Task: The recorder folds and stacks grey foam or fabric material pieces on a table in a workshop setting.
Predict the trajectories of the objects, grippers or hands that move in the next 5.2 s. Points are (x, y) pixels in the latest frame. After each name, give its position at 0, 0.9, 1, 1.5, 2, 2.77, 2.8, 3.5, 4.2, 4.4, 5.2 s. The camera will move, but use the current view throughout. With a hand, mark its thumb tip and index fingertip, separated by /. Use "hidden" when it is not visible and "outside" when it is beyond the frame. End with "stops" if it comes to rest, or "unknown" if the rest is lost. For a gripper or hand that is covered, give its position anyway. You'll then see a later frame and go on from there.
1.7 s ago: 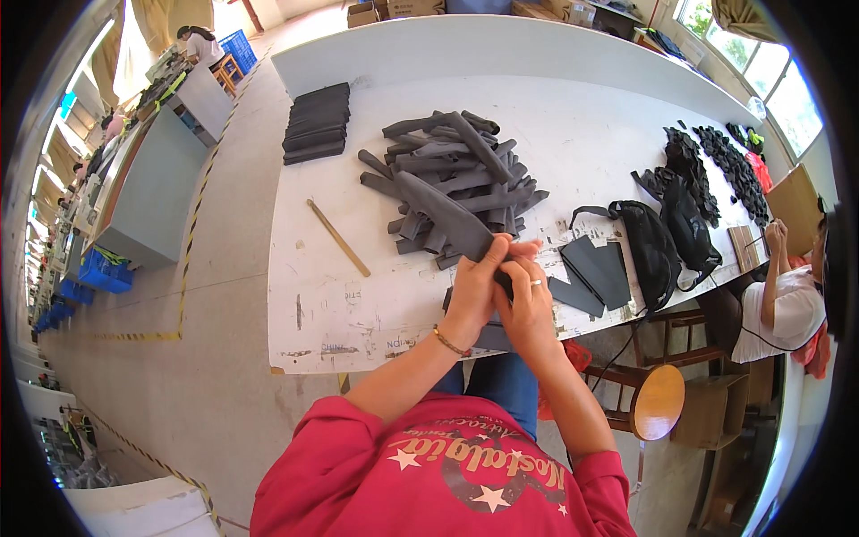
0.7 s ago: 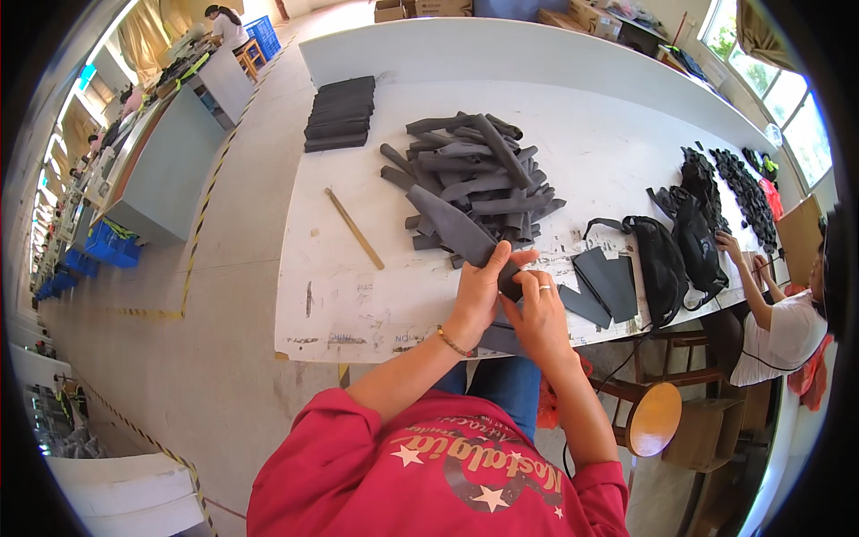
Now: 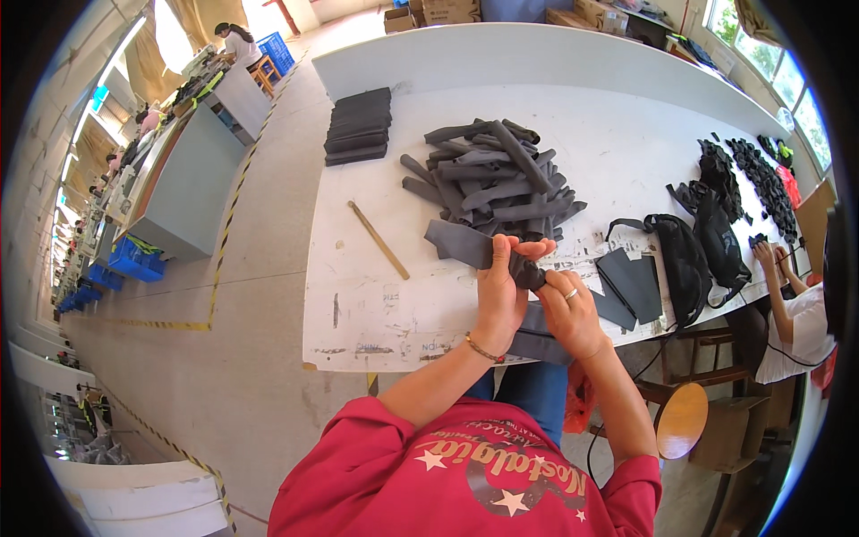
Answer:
grey fabric sleeve: (483, 251) (481, 242) (480, 243) (515, 269) (535, 315) (542, 320) stops
grey fabric sleeve: (529, 211) (529, 211) (529, 211) (529, 211) (529, 211) (525, 208) (524, 211) (506, 235) (515, 234) (522, 241) (506, 240)
flat dark foam insert: (613, 310) (613, 310) (613, 310) (613, 310) (613, 310) (607, 306) (607, 305) (615, 314) (590, 298) (591, 291) (569, 308)
left hand: (493, 237)/(515, 243) (482, 223)/(508, 229) (473, 218)/(498, 223) (460, 231)/(473, 226) (504, 283)/(498, 277) (522, 216)/(517, 213) (519, 220)/(515, 215) (514, 239)/(513, 230) (526, 237)/(527, 232) (533, 243)/(534, 232) (549, 245)/(568, 258)
right hand: (542, 295)/(544, 290) (533, 269)/(539, 273) (555, 278)/(559, 277) (562, 279)/(568, 280) (571, 319)/(583, 312) (596, 324)/(598, 316) (595, 323)/(598, 318) (625, 302)/(623, 294) (575, 305)/(580, 284) (582, 297)/(584, 279) (556, 306)/(566, 286)

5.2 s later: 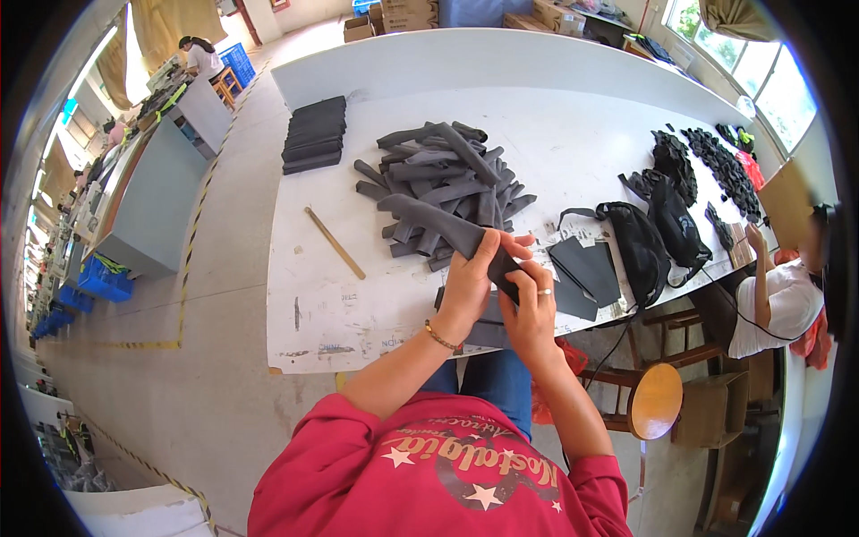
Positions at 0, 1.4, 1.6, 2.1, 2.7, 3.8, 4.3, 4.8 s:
grey fabric sleeve: (450, 228) (446, 247) (446, 244) (450, 244) (480, 257) (494, 301) (489, 308) (489, 308)
flat dark foam insert: (576, 303) (576, 303) (576, 303) (576, 303) (576, 303) (576, 303) (576, 303) (565, 276)
left hand: (493, 231)/(512, 242) (476, 241)/(504, 238) (475, 239)/(503, 235) (470, 234)/(500, 225) (442, 234)/(453, 226) (459, 280)/(453, 274) (457, 209)/(455, 205) (465, 164)/(464, 171)
right hand: (507, 291)/(514, 270) (511, 287)/(519, 283) (509, 285)/(514, 281) (538, 265)/(527, 257) (534, 281)/(540, 283) (540, 308)/(543, 307) (564, 299)/(576, 289) (565, 316)/(562, 310)

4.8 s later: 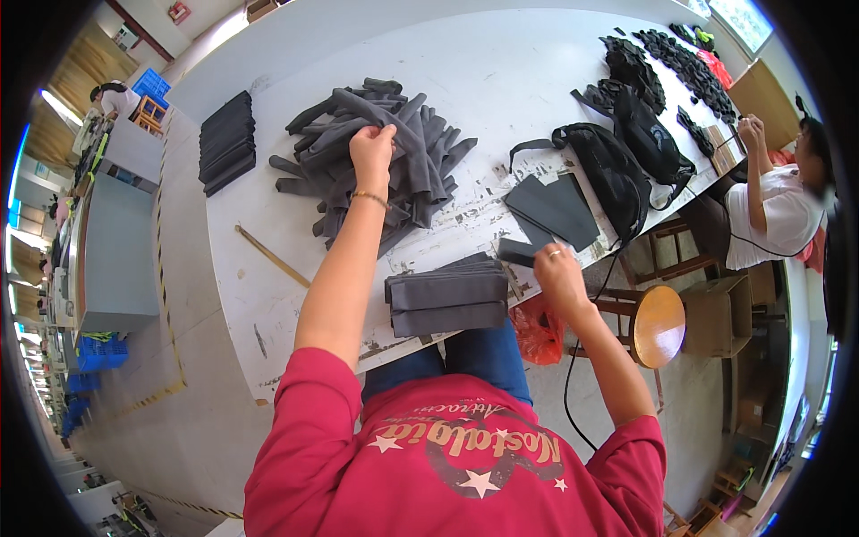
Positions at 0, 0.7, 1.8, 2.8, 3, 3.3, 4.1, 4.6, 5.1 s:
grey fabric sleeve: (377, 117) (385, 178) (337, 206) (313, 218) (309, 226) (325, 242) (331, 244) (335, 256) (343, 246)
flat dark foam insert: (526, 255) (481, 320) (387, 402) (356, 334) (353, 328) hidden hidden hidden hidden
left hand: (391, 125)/(392, 133) (397, 182)/(402, 174) (425, 205)/(443, 195) (372, 208)/(396, 200) (364, 216)/(392, 205) (378, 232)/(406, 223) (368, 225)/(392, 224) (374, 236)/(402, 234) (377, 229)/(406, 226)
right hand: (544, 270)/(539, 265) (491, 259)/(497, 225) (443, 264)/(453, 223) (464, 285)/(467, 279) (459, 283)/(460, 280) (434, 278)/(432, 274) (432, 281)/(430, 277) (427, 279)/(427, 274) (422, 271)/(424, 261)

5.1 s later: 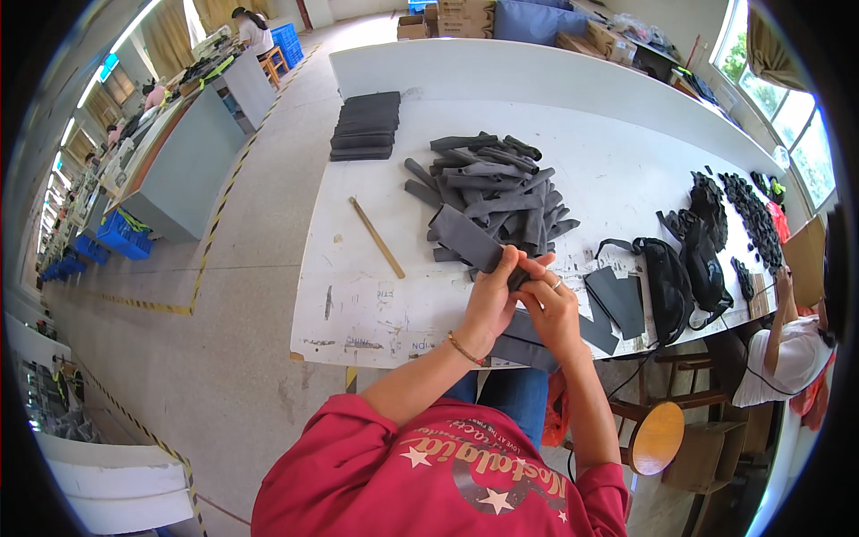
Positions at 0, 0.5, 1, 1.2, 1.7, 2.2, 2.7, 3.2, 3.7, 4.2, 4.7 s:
grey fabric sleeve: (481, 247) (476, 241) (498, 256) (509, 267) (513, 278) (514, 348) hidden hidden hidden hidden hidden
stack of flat grey fabric pieces: (521, 341) (521, 341) (521, 341) (521, 341) (521, 341) (521, 341) (506, 325) (508, 332) (507, 345) stops
left hand: (504, 248)/(524, 256) (494, 227)/(526, 223) (507, 245)/(537, 240) (484, 233)/(509, 225) (484, 242)/(508, 236) (493, 334)/(490, 327) (513, 364)/(521, 357) (517, 367)/(523, 360) (504, 360)/(516, 346) (500, 374)/(506, 327) (490, 362)/(506, 328)
right hand: (519, 295)/(526, 288) (580, 280)/(573, 276) (538, 288)/(541, 287) (545, 289)/(552, 291) (553, 302)/(561, 303) (546, 360)/(562, 354) (511, 328)/(518, 297) (517, 333)/(525, 309) (518, 360)/(513, 332) (507, 376)/(520, 323) (513, 377)/(525, 335)

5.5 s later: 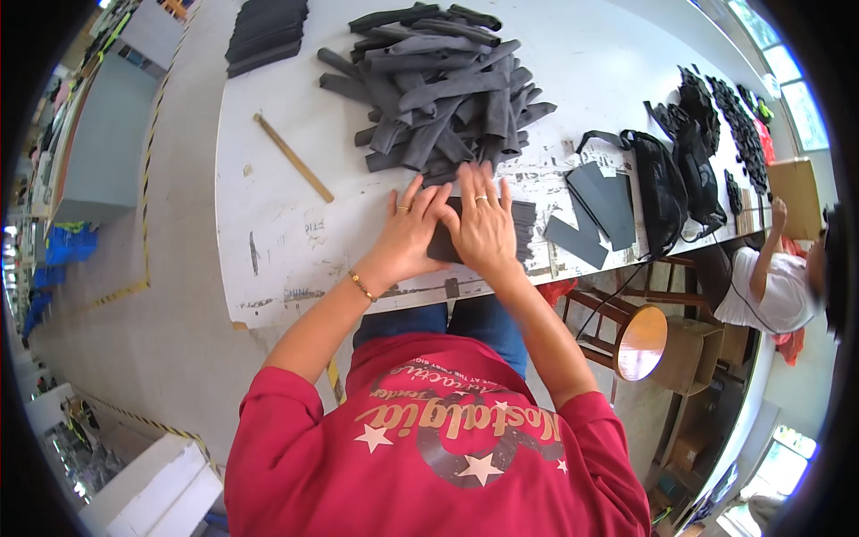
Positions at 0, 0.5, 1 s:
stack of flat grey fabric pieces: (472, 231) (458, 237) (387, 190)
left hand: (444, 266)/(449, 187) (438, 257)/(439, 192) (284, 108)/(276, 90)
right hand: (438, 210)/(468, 166) (460, 267)/(483, 209) (431, 224)/(432, 164)

